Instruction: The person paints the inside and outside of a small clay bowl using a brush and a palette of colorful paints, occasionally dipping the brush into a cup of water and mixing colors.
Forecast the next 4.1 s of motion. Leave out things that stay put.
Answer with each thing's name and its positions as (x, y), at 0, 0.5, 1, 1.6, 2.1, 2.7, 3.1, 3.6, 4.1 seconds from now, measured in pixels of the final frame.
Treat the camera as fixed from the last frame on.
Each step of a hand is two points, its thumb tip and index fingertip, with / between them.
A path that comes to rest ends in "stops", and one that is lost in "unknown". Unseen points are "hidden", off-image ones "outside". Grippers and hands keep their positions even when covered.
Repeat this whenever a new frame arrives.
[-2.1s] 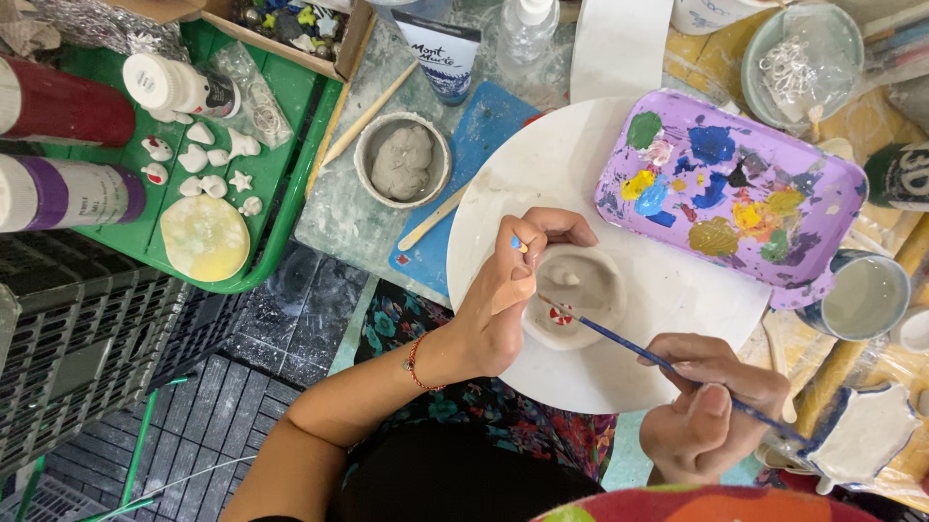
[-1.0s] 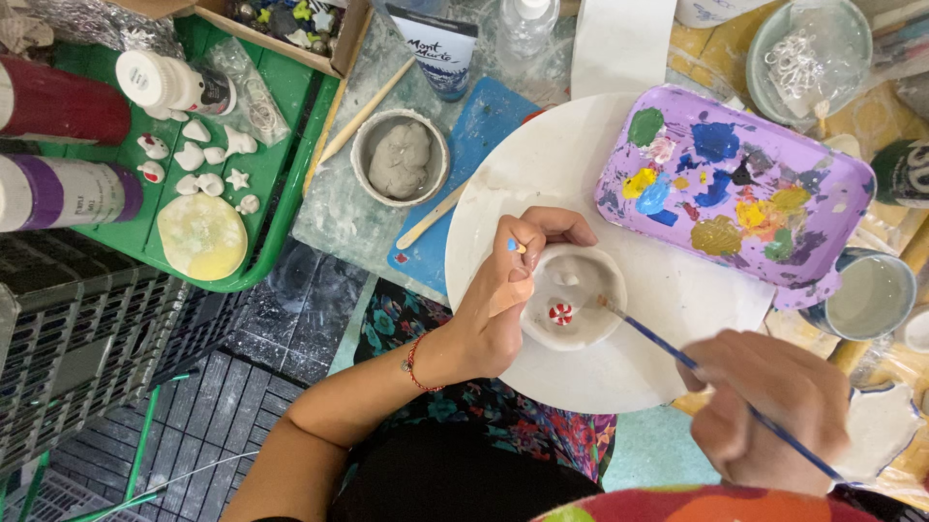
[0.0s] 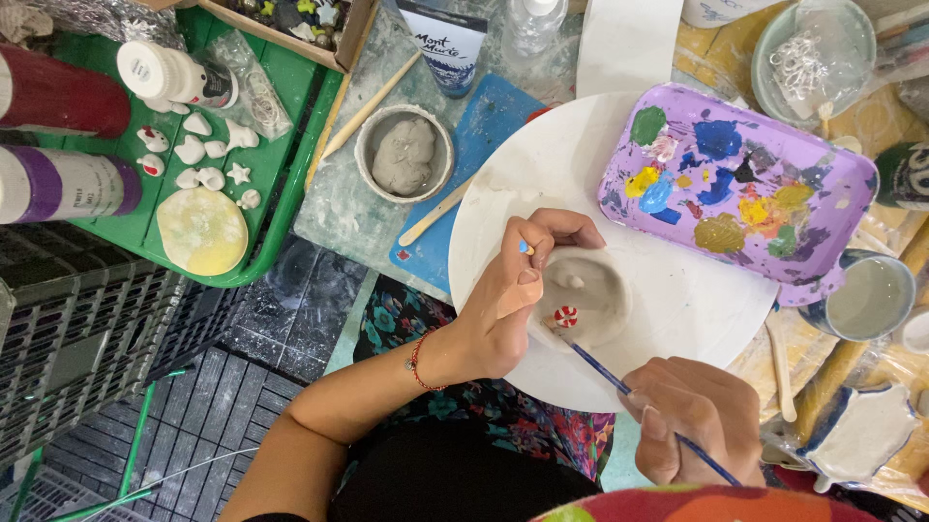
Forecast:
blue-handled paintbrush: (643, 406) (758, 404) outside (926, 393) (817, 453) (763, 374) (744, 373) (717, 432) (616, 411)
wooden tool with light blue tip: (527, 249) (522, 248) (524, 261) (560, 289) (548, 299) (565, 308) stops
small clay bowl with peppermint decoration: (576, 297) (572, 302) (572, 315) (610, 336) (607, 342) (623, 346) stops
left hand: (532, 261)/(545, 264) (528, 266)/(541, 265) (529, 278)/(540, 273) (611, 340)/(585, 300) (565, 332)/(567, 306) (584, 329)/(578, 313) (585, 329)/(580, 316) (575, 334)/(577, 315) (574, 334)/(576, 317)
right hand: (649, 402)/(649, 382) (791, 385)/(779, 376) outside outside (886, 506)/(899, 463) (824, 397)/(782, 365) (773, 388)/(764, 357) (743, 435)/(750, 419) (609, 447)/(627, 448)

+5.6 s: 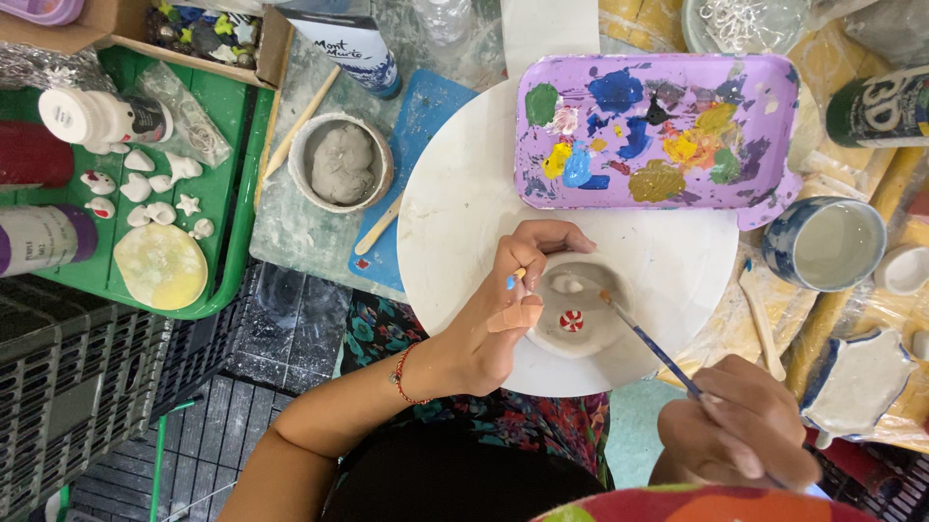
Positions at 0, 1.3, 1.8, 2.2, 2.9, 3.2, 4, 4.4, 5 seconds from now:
blue-handled paintbrush: (688, 386) (718, 344) (712, 394) (706, 362) (918, 350) (882, 341) (668, 394) (648, 384) (663, 395)
wooden tool with light blue tip: (517, 276) (519, 277) (516, 278) (525, 279) (527, 299) (525, 313) (540, 318) (546, 314) (545, 304)
small clay bowl with peppermint decoration: (578, 304) (588, 305) (586, 304) (591, 306) (586, 315) (587, 317) (596, 312) stops
purple paint palette: (656, 133) (656, 133) (656, 133) (656, 133) (656, 133) (626, 129) (624, 121) (612, 115) (608, 116)
left hand: (531, 293)/(542, 278) (535, 291)/(543, 280) (539, 292)/(540, 281) (539, 288)/(549, 281) (580, 343)/(550, 298) (597, 361)/(562, 294) (602, 378)/(563, 305) (609, 373)/(565, 298) (590, 379)/(569, 299)
right hand: (752, 449)/(752, 405) (785, 360)/(754, 349) (748, 400)/(751, 386) (753, 372)/(745, 365) outside/(896, 364) (915, 375)/(893, 361) (687, 410)/(697, 413) (658, 396)/(673, 397) (685, 429)/(693, 417)

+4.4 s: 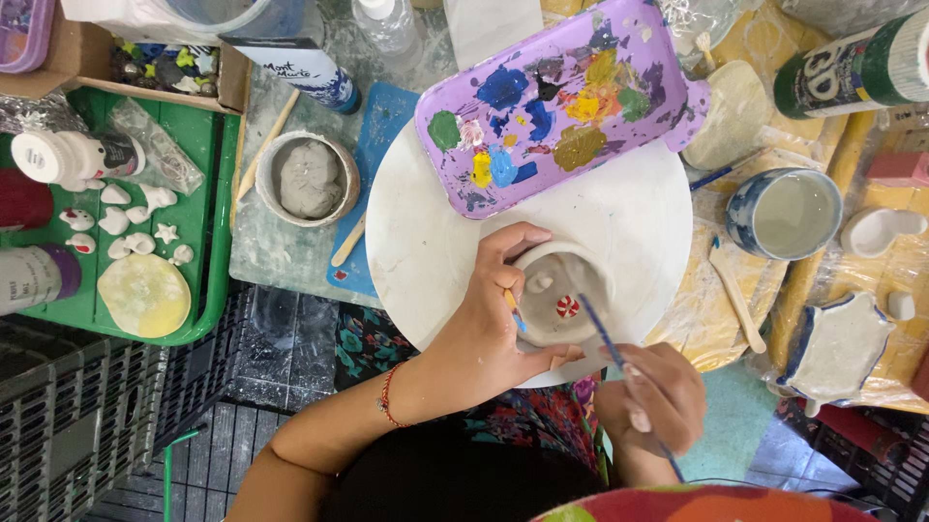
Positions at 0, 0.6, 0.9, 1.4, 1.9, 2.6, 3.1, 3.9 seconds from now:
blue-handled paintbrush: (621, 365) (637, 375) (635, 368) (648, 380) (645, 383) (633, 372) (673, 364) (708, 304)
wooden tool with light blue tip: (512, 304) (509, 294) (531, 312) (522, 297) (534, 315) (532, 299) (533, 307) (538, 306)
small clay bowl with peppermint decoration: (560, 294) (558, 299) (567, 299) (569, 301) (578, 297) (584, 296) (590, 293) (593, 299)
purple paint palette: (552, 107) (546, 109) (528, 106) (516, 107) (499, 113) (489, 116) (480, 116) (487, 122)
left hand: (581, 357)/(526, 286) (562, 365)/(527, 285) (585, 366)/(540, 290) (565, 369)/(537, 292) (591, 367)/(551, 295) (582, 362)/(543, 291) (602, 351)/(546, 286) (600, 355)/(547, 294)
right hand: (632, 376)/(646, 376) (660, 406)/(668, 394) (655, 399)/(664, 376) (664, 405)/(671, 386) (650, 397)/(661, 392) (640, 394)/(654, 378) (718, 392)/(696, 354) (722, 271)/(720, 293)

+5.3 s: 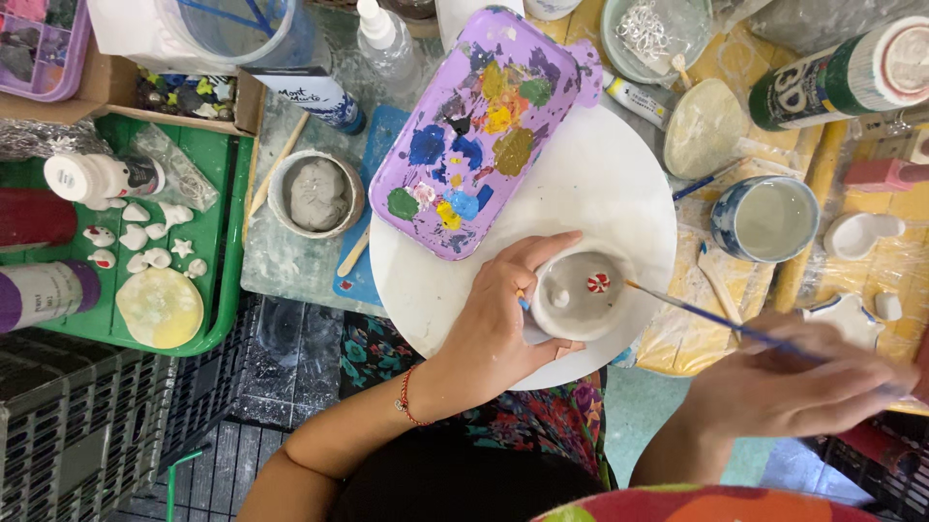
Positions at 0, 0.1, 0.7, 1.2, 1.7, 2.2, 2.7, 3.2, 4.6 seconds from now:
blue-handled paintbrush: (762, 338) (714, 360) (681, 353) (692, 346) (687, 294) (685, 318) (705, 294) (737, 296) (732, 280)
wooden tool with light blue tip: (523, 297) (521, 293) (519, 289) (519, 284) (518, 281) (519, 280) (521, 282) (523, 281) (518, 263)
small clay bowl with peppermint decoration: (581, 291) (579, 290) (577, 286) (577, 285) (573, 287) (575, 286) (576, 286) (577, 285) (568, 277)
round white turntable: (523, 236) (523, 236) (523, 236) (524, 235) (520, 236) (523, 256) stops
left hand: (579, 347)/(536, 292) (582, 346)/(535, 288) (580, 346)/(533, 280) (581, 347)/(533, 281) (570, 349)/(525, 285) (571, 347)/(527, 287) (571, 347)/(526, 290) (573, 347)/(529, 287) (547, 345)/(553, 228)
right hand: (869, 376)/(839, 348) (795, 406)/(787, 375) (717, 365)/(709, 338) (729, 354)/(717, 328) (728, 296)/(706, 283) (720, 331)/(711, 301) (732, 296)/(719, 279) (754, 295)/(736, 277) (771, 284)/(753, 261)

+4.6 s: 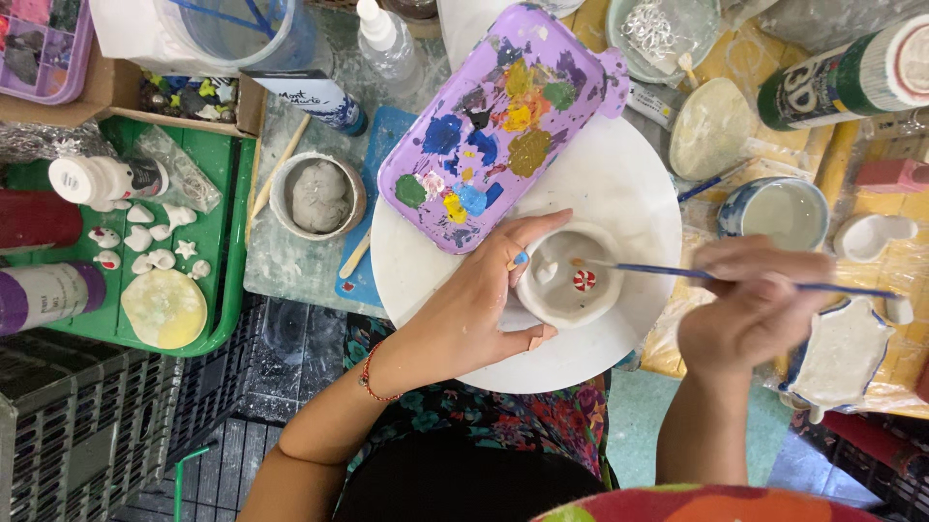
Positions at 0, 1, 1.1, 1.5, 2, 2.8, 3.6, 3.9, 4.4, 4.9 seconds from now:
blue-handled paintbrush: (733, 278) (798, 265) (802, 259) (792, 237) (823, 220) (838, 260) (838, 260) (838, 260) (839, 268) (847, 329)
wooden tool with light blue tip: (518, 261) (782, 207) (779, 199) (749, 196) (719, 265) (746, 304) (631, 349) (593, 306) (599, 302) (587, 281)
left hand: (547, 344)/(554, 226) (767, 327)/(754, 236) (809, 300)/(818, 216) (775, 271)/(738, 245) (729, 350)/(709, 321) (580, 375)/(559, 276) (641, 376)/(642, 360) (603, 333)/(610, 333) (593, 324)/(611, 328) (577, 313)/(592, 300)
right hand: (772, 282)/(754, 260) (795, 284)/(796, 260) (799, 273)/(801, 252) (772, 257)/(795, 233) (685, 297)/(735, 288) (769, 313)/(727, 306) (647, 384)/(659, 364) (807, 325)/(868, 334) (835, 309)/(828, 304) (872, 382)/(871, 384)

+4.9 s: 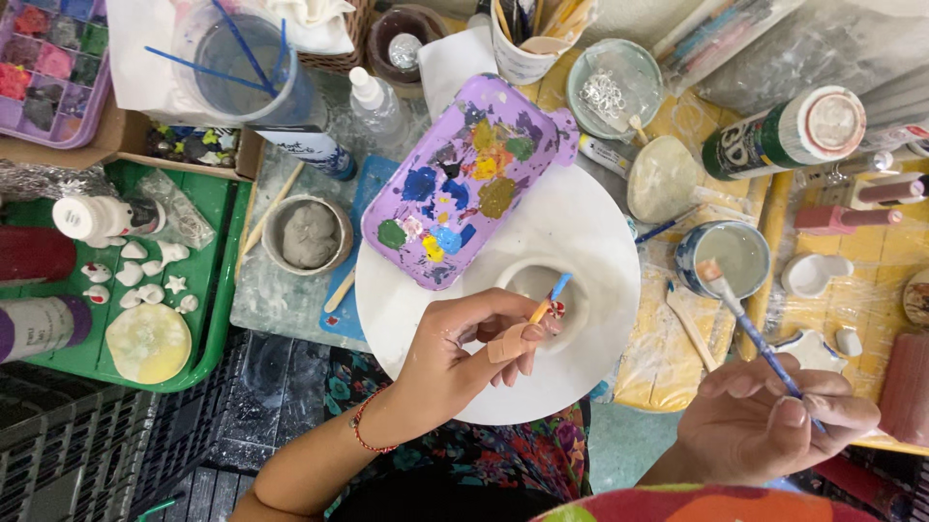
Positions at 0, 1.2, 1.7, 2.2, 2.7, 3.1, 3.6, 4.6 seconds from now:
blue-handled paintbrush: (764, 348) (721, 331) (712, 327) (740, 331) (727, 344) (716, 341) (739, 342) (651, 323)
wooden tool with light blue tip: (543, 309) (532, 305) (535, 311) (530, 311) (532, 306) (537, 305) (513, 302) (485, 320)
left hand: (533, 336)/(549, 327) (538, 323)/(540, 301) (532, 327)/(537, 303) (525, 330)/(531, 307) (538, 325)/(531, 300) (537, 323)/(537, 297) (514, 317)/(506, 307) (552, 365)/(496, 310)
right hand: (802, 401)/(803, 405) (801, 351)/(797, 341) (809, 341)/(789, 337) (824, 344)/(803, 343) (813, 370)/(796, 348) (805, 362)/(795, 353) (815, 366)/(796, 353) (712, 336)/(709, 341)

